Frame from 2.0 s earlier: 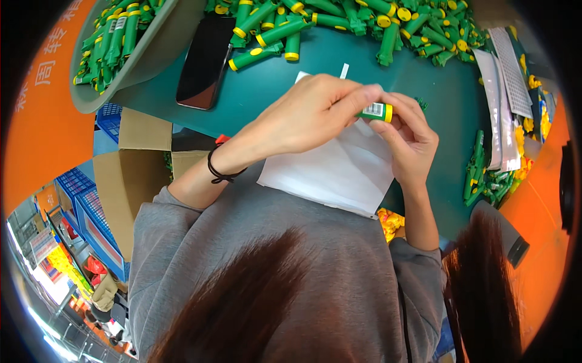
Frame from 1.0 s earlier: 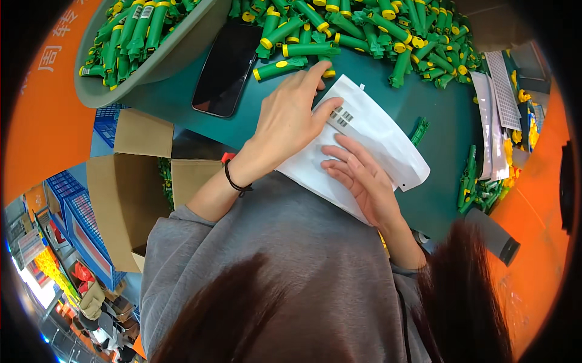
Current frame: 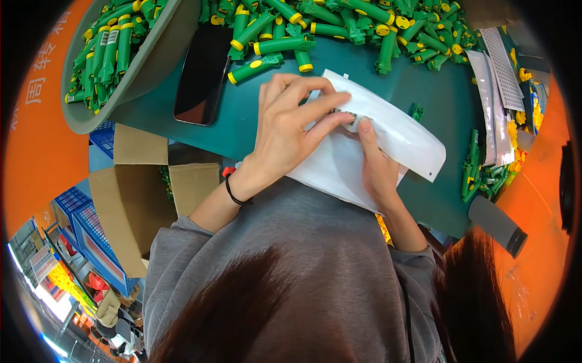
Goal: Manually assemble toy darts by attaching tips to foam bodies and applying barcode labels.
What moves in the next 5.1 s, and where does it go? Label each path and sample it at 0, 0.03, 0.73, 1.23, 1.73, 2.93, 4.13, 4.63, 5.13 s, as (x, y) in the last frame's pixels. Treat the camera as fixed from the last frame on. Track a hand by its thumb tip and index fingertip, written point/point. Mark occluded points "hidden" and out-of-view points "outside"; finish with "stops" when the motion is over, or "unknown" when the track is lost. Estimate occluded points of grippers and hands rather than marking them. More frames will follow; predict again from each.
white barcode label sheet: (382, 132) (382, 131) (371, 142) (371, 142) (371, 142) (371, 142) (371, 142) (370, 120) (396, 113)
green toy dart with yellow tip: (387, 51) (387, 51) (387, 51) (387, 51) (402, 99) (387, 126) (363, 117) hidden hidden
small barcode label: (348, 116) (350, 117) hidden hidden (363, 94) (398, 128) hidden hidden hidden
left hand: (341, 117)/(345, 103) (341, 118)/(345, 105) (343, 118)/(344, 108) (338, 108)/(337, 97) (344, 105)/(351, 80) (388, 126)/(389, 117) (388, 104)/(372, 117) (323, 82)/(311, 50) (357, 118)/(358, 89)
right hand: (362, 121)/(359, 108) (361, 122)/(357, 110) (361, 204)/(350, 209) (405, 52)/(387, 36) (399, 113)/(398, 86) (387, 139)/(402, 111) (377, 147)/(397, 110) (376, 135)/(353, 129) (391, 119)/(373, 114)

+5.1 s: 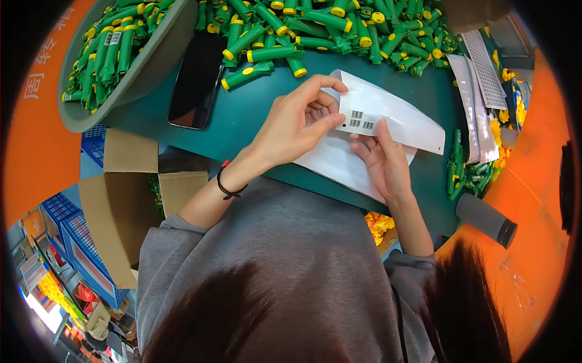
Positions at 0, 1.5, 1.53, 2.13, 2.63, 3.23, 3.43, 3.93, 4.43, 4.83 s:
white barcode label sheet: (380, 116) (355, 132) (355, 132) (355, 132) (355, 132) (355, 132) (355, 132) (355, 132) (351, 127) (373, 115)
green toy dart with yellow tip: hidden (403, 71) (398, 82) (370, 121) (359, 118) (359, 121) (361, 119) (289, 34) hidden hidden
small barcode label: hidden (336, 96) (339, 95) (381, 114) (375, 123) (372, 123) (374, 121) (300, 34) hidden hidden
left hand: (343, 122)/(344, 95) (327, 92)/(327, 83) (329, 91)/(330, 81) (367, 113)/(369, 96) (367, 118)/(365, 111) (369, 121)/(364, 112) (379, 118)/(370, 110) (294, 12)/(294, 44) (333, 99)/(325, 66) (333, 102)/(330, 79)
right hand: (375, 123)/(359, 119) (412, 78)/(400, 58) (414, 92)/(400, 66) (382, 131)/(385, 106) (371, 133)/(378, 106) (371, 134)/(377, 108) (372, 134)/(378, 108) (345, 177)/(344, 156) (340, 161)/(329, 141) (370, 117)/(357, 110)

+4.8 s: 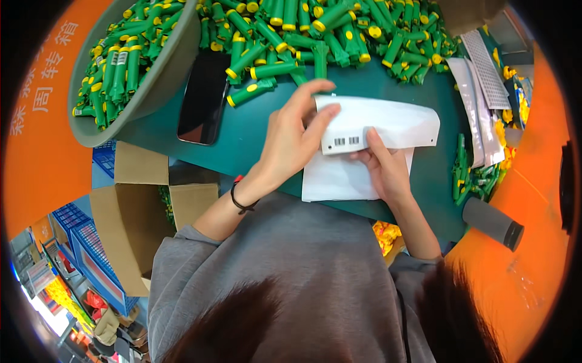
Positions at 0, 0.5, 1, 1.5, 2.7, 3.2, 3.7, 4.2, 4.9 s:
white barcode label sheet: (373, 127) (373, 132) (373, 131) (357, 183) (357, 183) (357, 183) (357, 183) (357, 183) (358, 146)
green toy dart with yellow tip: (393, 48) (393, 48) (393, 48) (393, 48) (371, 128) (370, 131) (371, 135) hidden hidden
small barcode label: (354, 141) (348, 136) (348, 133) (353, 125) (390, 134) (387, 135) (386, 133) hidden hidden
small barcode label: (339, 142) hidden hidden hidden hidden hidden hidden (307, 155) (336, 150)
left hand: (333, 117)/(330, 94) (336, 138)/(343, 123) (332, 135)/(337, 127) (344, 124)/(342, 117) (374, 128)/(370, 123) (373, 131)/(369, 124) (388, 139)/(373, 138) (139, 31)/(143, 26) (323, 156)/(331, 137)
right hand: (371, 129)/(358, 122) (365, 133)/(351, 122) (364, 130)/(348, 124) (372, 173)/(365, 174) (383, 149)/(395, 122) (381, 149)/(392, 124) (383, 149)/(391, 122) (332, 217)/(317, 196) (357, 149)/(347, 140)

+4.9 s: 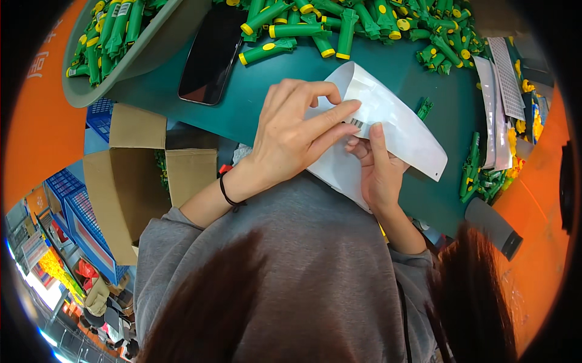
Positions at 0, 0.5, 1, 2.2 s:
white barcode label sheet: (382, 123) (387, 118) (382, 144) (382, 144)
small barcode label: (356, 123) (357, 120) (381, 121) (421, 106)
left hand: (342, 128)/(354, 108) (341, 118)/(346, 110) (374, 117)/(373, 110) (403, 102)/(408, 87)
right hand: (377, 126)/(367, 114) (379, 115)/(370, 107) (425, 132)/(417, 118) (418, 123)/(428, 98)

